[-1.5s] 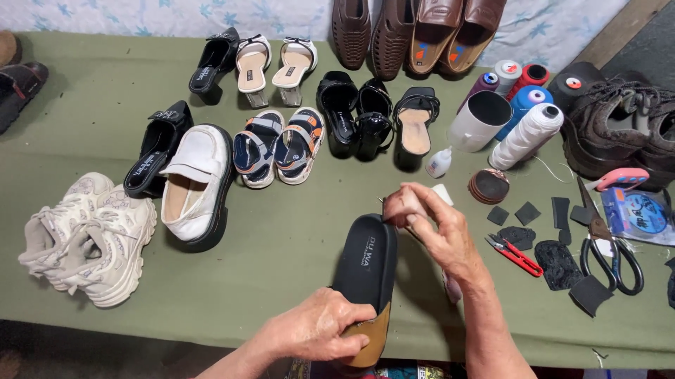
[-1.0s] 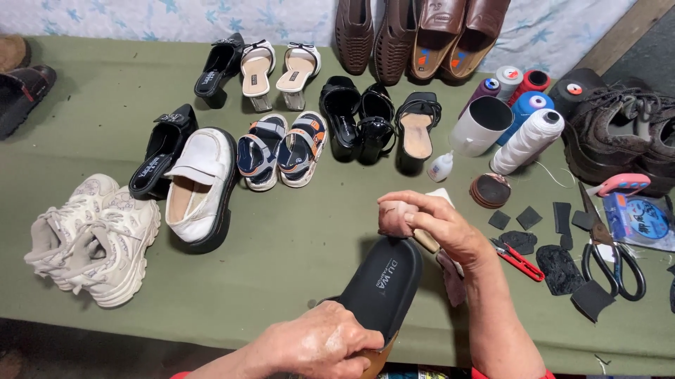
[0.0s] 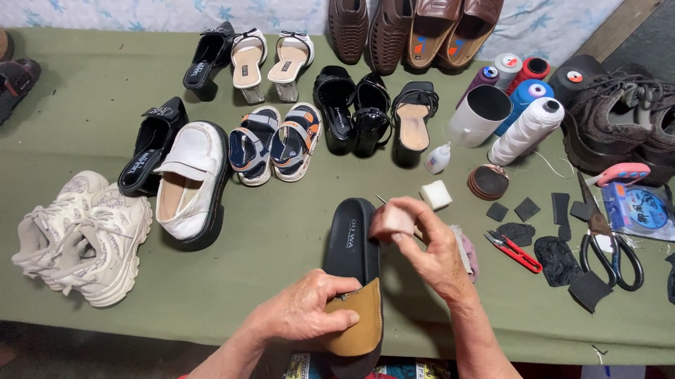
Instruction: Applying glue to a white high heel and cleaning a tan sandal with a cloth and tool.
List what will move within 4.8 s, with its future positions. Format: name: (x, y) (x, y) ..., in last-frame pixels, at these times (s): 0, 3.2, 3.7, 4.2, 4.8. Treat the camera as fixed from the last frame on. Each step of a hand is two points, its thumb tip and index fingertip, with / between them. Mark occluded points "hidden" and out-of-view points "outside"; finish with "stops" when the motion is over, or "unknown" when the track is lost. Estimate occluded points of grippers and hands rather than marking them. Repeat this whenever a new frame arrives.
black slide sandal with tan strap: (353, 282) (327, 255) (322, 257) (331, 250) (329, 256)
pink and grey cloth: (466, 253) (466, 253) (466, 253) (466, 253) (484, 254)
brown-stained sponge: (392, 221) (491, 176) stops
left hand: (351, 316)/(336, 314) (331, 251)/(325, 256) (325, 251)/(335, 248) (321, 240)/(333, 225) (332, 250)/(341, 224)

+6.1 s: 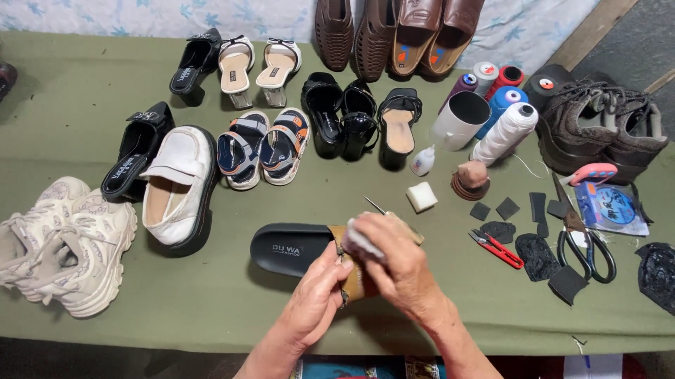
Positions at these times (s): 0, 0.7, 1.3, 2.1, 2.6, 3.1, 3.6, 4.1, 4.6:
black slide sandal with tan strap: (319, 253) (314, 251) (312, 242) (321, 237) (310, 228) (287, 205) (288, 201) (287, 181) (320, 211)
pink and grey cloth: (362, 242) (369, 222) (377, 252) (412, 221) (398, 237) (372, 254) (415, 269) (300, 336) (501, 329)
left hand: (353, 261)/(363, 236) (353, 270)/(362, 254) (331, 251)/(323, 220) (305, 231)/(325, 207) (287, 215)/(299, 204) (259, 194)/(278, 179) (263, 192)/(275, 173) (262, 178)/(273, 157) (300, 208)/(311, 185)
right hand: (370, 251)/(356, 225) (372, 220)/(361, 207) (379, 241)/(369, 221) (408, 217)/(407, 203) (393, 234)/(402, 215) (370, 259)/(374, 254) (416, 259)/(421, 261) (292, 338)/(297, 331) (501, 330)/(497, 305)

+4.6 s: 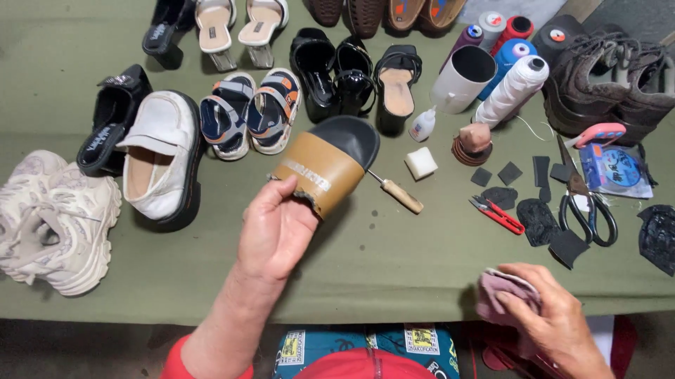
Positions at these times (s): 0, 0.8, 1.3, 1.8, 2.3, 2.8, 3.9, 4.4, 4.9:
black slide sandal with tan strap: (316, 181) (340, 201) (345, 195) (331, 185) (324, 175) (323, 179) (324, 219) (345, 244) (372, 273)
pink and grey cloth: (504, 296) (369, 225) (377, 212) (373, 242) (378, 253) (405, 270) (406, 226) (429, 218) (344, 219)
left hand: (294, 178)/(305, 153) (318, 191)/(326, 176) (335, 190)/(339, 182) (319, 183)/(316, 190) (307, 172)/(306, 170) (298, 169)/(314, 163) (348, 230)/(315, 244) (372, 285)/(334, 285) (379, 310)/(350, 308)
right hand: (502, 297)/(498, 272) (363, 228)/(368, 215) (376, 216)/(380, 196) (362, 246)/(377, 248) (375, 258)/(370, 248) (404, 267)/(397, 253) (420, 229)/(416, 209) (446, 201)/(451, 173) (354, 233)/(332, 220)

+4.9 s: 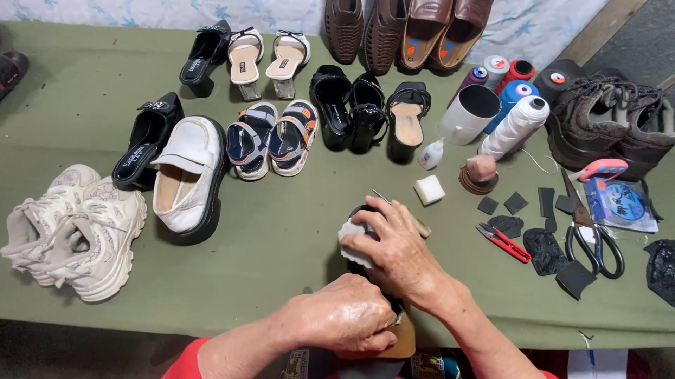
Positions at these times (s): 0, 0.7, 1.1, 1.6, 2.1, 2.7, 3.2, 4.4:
black slide sandal with tan strap: (382, 295) (377, 289) (367, 291) (303, 263) (318, 259) (334, 258) (344, 255) (356, 225)
pink and grey cloth: (356, 240) (394, 214) (396, 217) (382, 230) (440, 251) (507, 275) (475, 292) (382, 250)
left hand: (388, 332)/(360, 329) (384, 345)/(356, 334) (376, 343)/(344, 330) (318, 294)/(276, 291) (333, 288)/(290, 277) (344, 288)/(305, 273) (351, 289)/(320, 280) (331, 244)/(313, 213)
right hand: (366, 255)/(346, 241) (398, 228)/(389, 222) (428, 240)/(386, 207) (390, 230)/(373, 219) (467, 267)/(432, 237) (520, 277)/(514, 253) (475, 284)/(465, 258) (380, 247)/(388, 228)

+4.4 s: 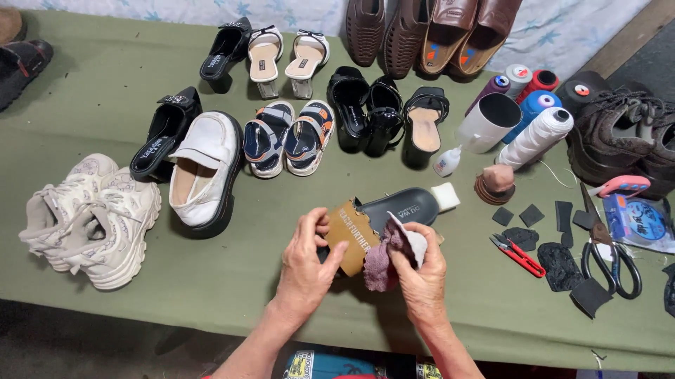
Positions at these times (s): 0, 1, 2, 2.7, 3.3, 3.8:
black slide sandal with tan strap: (369, 226) (355, 251) (342, 244) (351, 252) (364, 227) (299, 204)
pink and grey cloth: (393, 253) (407, 247) (387, 262) (386, 259) (385, 239) (385, 222)
left hand: (343, 244)/(326, 212) (323, 237)/(320, 208) (305, 227)/(313, 206) (330, 221)/(354, 204) (366, 251)/(334, 196) (261, 190)/(259, 162)
right hand: (391, 250)/(401, 232) (411, 249)/(415, 223) (403, 272)/(386, 262) (369, 259)/(388, 241) (408, 208)/(404, 213) (362, 218)/(372, 227)

